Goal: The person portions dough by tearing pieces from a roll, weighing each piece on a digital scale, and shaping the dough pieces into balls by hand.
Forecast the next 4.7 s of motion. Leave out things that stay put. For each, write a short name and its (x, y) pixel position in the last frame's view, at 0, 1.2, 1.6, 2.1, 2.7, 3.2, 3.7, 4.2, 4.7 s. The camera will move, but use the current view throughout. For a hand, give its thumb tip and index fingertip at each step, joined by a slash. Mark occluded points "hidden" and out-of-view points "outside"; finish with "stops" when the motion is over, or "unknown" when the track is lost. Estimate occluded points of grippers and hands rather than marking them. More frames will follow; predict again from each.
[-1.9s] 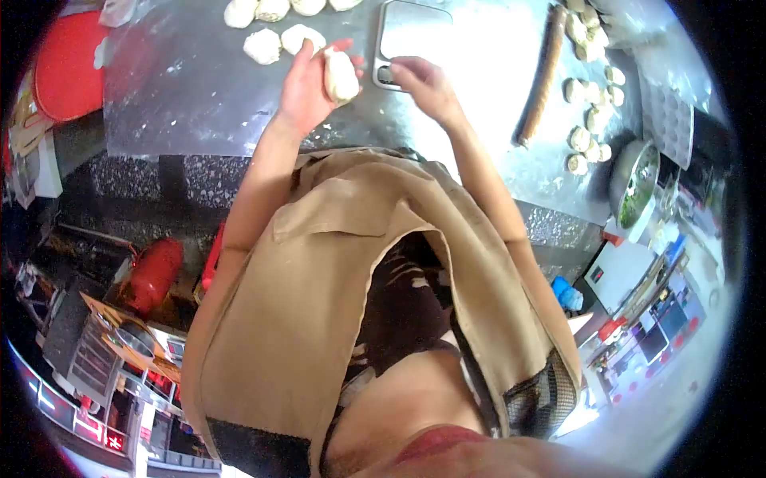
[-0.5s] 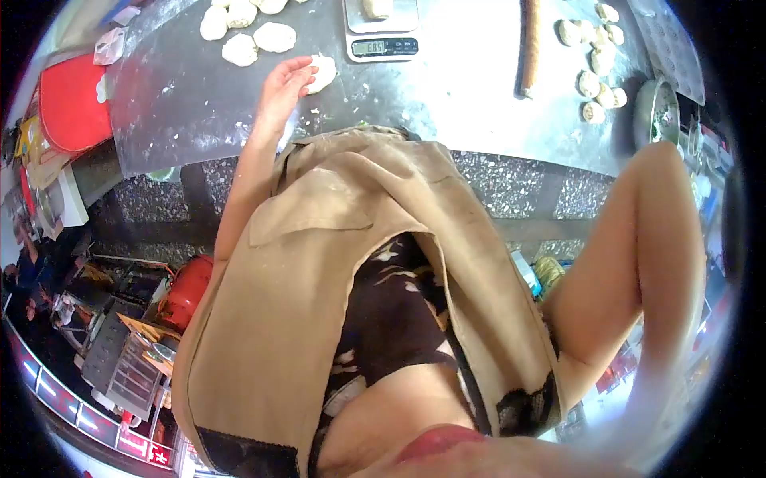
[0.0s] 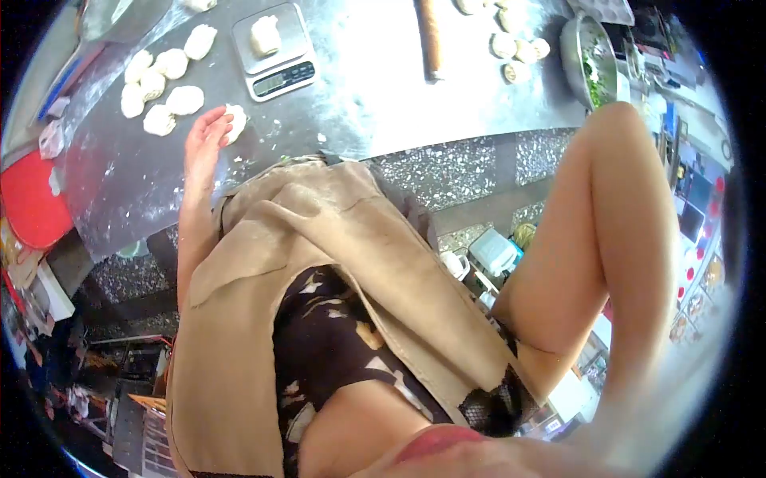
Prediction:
small oval dough lump: (264, 36) (264, 36) (264, 36) (264, 36) (264, 36) (279, 22) (345, 16) stops
large oblong dough piece: (200, 4) (200, 4) (200, 4) (200, 4) (200, 4) (217, 1) (264, 35) stops
left hand: (221, 119)/(224, 111) (269, 111)/(266, 101) (268, 124)/(264, 114) (209, 133)/(202, 128) (186, 47)/(176, 42) outside (227, 37)/(213, 29) (197, 75)/(192, 70) (254, 45)/(234, 33)
right hand: (525, 454)/(508, 427) (581, 347)/(578, 298) (425, 96)/(422, 69) (383, 59)/(390, 38) (297, 9)/outside (276, 31)/(276, 12) (376, 19)/outside (390, 21)/(392, 15) (317, 19)/(317, 14)

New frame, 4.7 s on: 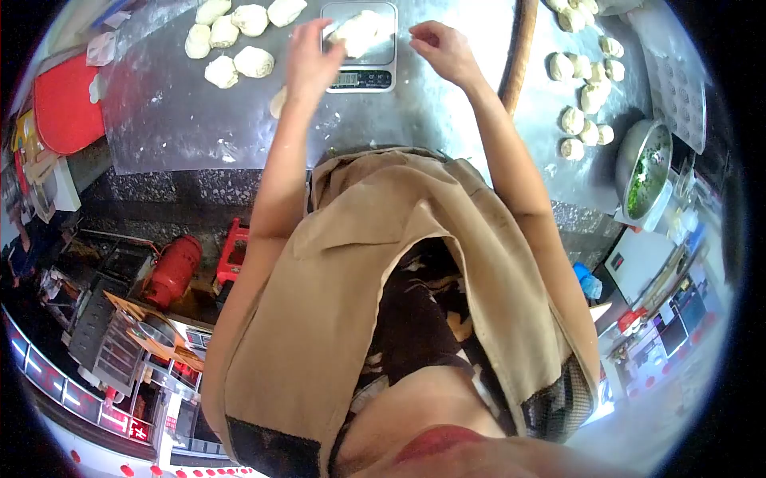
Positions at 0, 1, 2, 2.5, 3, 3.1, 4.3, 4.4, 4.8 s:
white dough piece: (286, 10) (286, 10) (286, 10) (286, 10) (286, 10) (286, 10) (286, 10) (286, 10) (339, 24)
left hand: (343, 42)/(327, 21) (378, 35)/(376, 13) (306, 141)/(292, 119) (302, 135)/(294, 116) (302, 132)/(298, 117) (303, 131)/(299, 116) (275, 83)/(269, 68) (276, 85)/(270, 70) (272, 106)/(266, 91)
right hand: (414, 40)/(416, 31) (379, 27)/(379, 24) (441, 28)/(452, 24) (449, 35)/(459, 34) (448, 33)/(470, 33) (449, 30)/(466, 29) outside outside (351, 23)/(321, 14)

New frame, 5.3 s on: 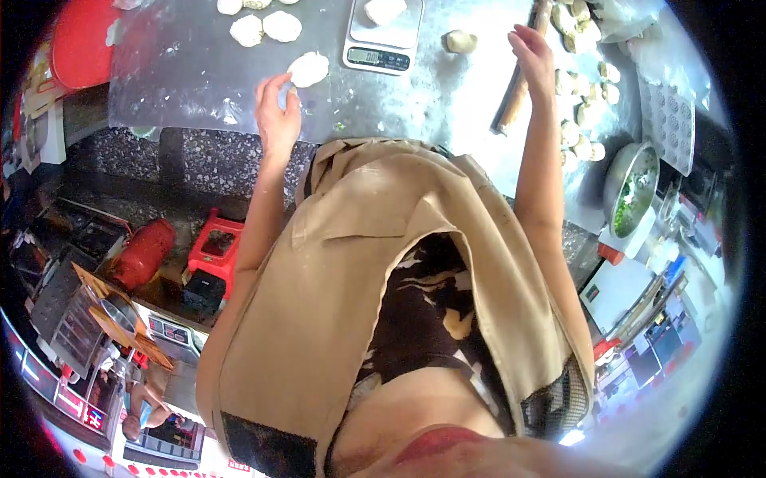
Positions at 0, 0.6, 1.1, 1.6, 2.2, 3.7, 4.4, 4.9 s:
flattish white dough piece: (309, 69) (309, 69) (315, 64) (343, 42) (388, 13) (391, 12) (382, 15) (382, 15)
white dough piece: (384, 10) (384, 10) outside outside hidden hidden hidden hidden
left hand: (292, 93)/(288, 77) (312, 86)/(309, 68) (320, 75)/(311, 44) (394, 22)/outside (304, 29)/(279, 10) (390, 26)/outside (298, 68)/(281, 47) (298, 91)/(290, 73)
right hand: (509, 36)/(516, 25) (505, 59)/(508, 53) (389, 3)/outside outside (498, 66)/(503, 57) (421, 4)/(420, 1) (477, 39)/(478, 46) (479, 43)/(487, 41)

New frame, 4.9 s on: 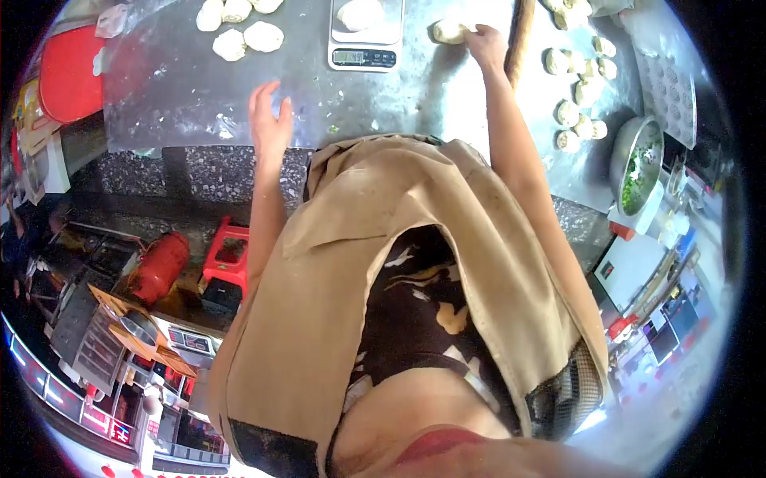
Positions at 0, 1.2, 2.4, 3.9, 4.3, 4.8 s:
round dough piece: (267, 2) outside (359, 19) (363, 10) (366, 12) (359, 18)
left hand: (286, 100)/(276, 84) (299, 11)/outside (278, 48)/(269, 32) (376, 12)/outside (368, 19)/outside (348, 21)/outside
right hand: (465, 29)/(474, 27) outside (436, 13)/(442, 5) (373, 1)/(375, 0) outside (488, 15)/(489, 13)

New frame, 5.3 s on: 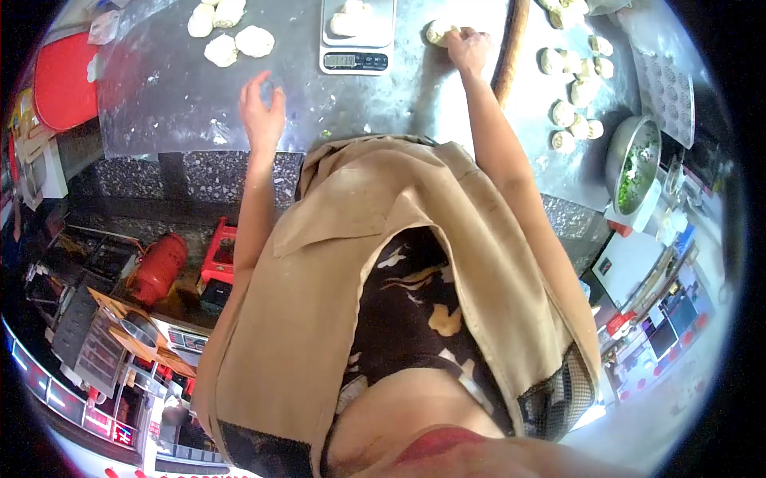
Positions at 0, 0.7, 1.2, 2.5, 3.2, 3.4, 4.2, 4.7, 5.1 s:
round white dough piece: (254, 42) (254, 42) (263, 25) (360, 18) (366, 13) (360, 13) (367, 14) (372, 17) outside
left hand: (277, 91)/(267, 75) (258, 62)/(238, 61) (283, 24)/(254, 29) (252, 54)/(235, 51) outside (355, 13)/outside (375, 20)/outside (373, 17)/(371, 2) (379, 21)/outside
right hand: (449, 30)/(464, 29) (356, 13)/outside outside (460, 32)/(463, 23) outside outside (365, 7)/(367, 2) (373, 1)/outside (453, 0)/(454, 3)

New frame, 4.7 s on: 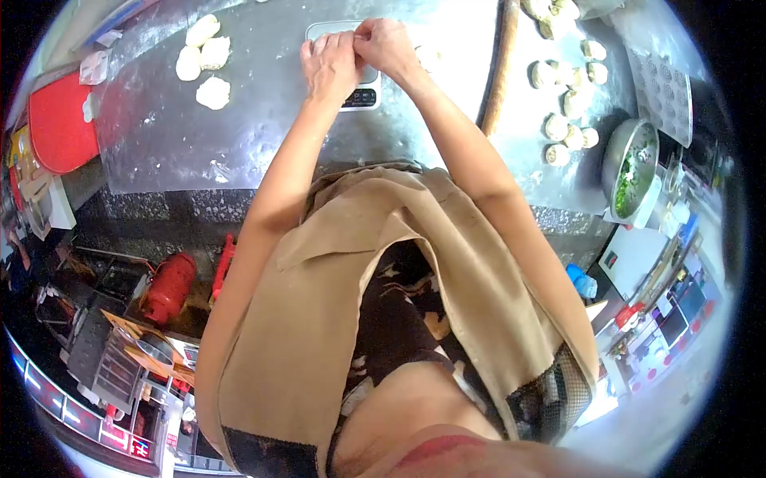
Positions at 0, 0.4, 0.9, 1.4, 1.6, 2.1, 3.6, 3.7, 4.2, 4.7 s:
round white dough piece: (356, 55) (327, 28) outside outside outside outside hidden hidden hidden hidden
lumpy white dough piece: (213, 93) (213, 93) (213, 93) (213, 93) (201, 105) (337, 43) (348, 48) stops
left hand: (357, 53)/(354, 37) (363, 58)/(345, 29) (298, 12)/outside (234, 62)/(227, 51) (214, 68)/(176, 90) (342, 62)/(329, 19) (354, 65)/(338, 30) (351, 66)/(334, 31) (361, 63)/(346, 27) (357, 61)/(341, 37)
right hand: (355, 39)/(358, 35) (436, 29)/(438, 31) (438, 58)/(445, 58) (439, 58)/(448, 55) (440, 59)/(461, 49) (437, 52)/(449, 42) (357, 41)/(359, 38) (351, 40)/(353, 37) (348, 45)/(350, 40) (354, 36)/(351, 34)

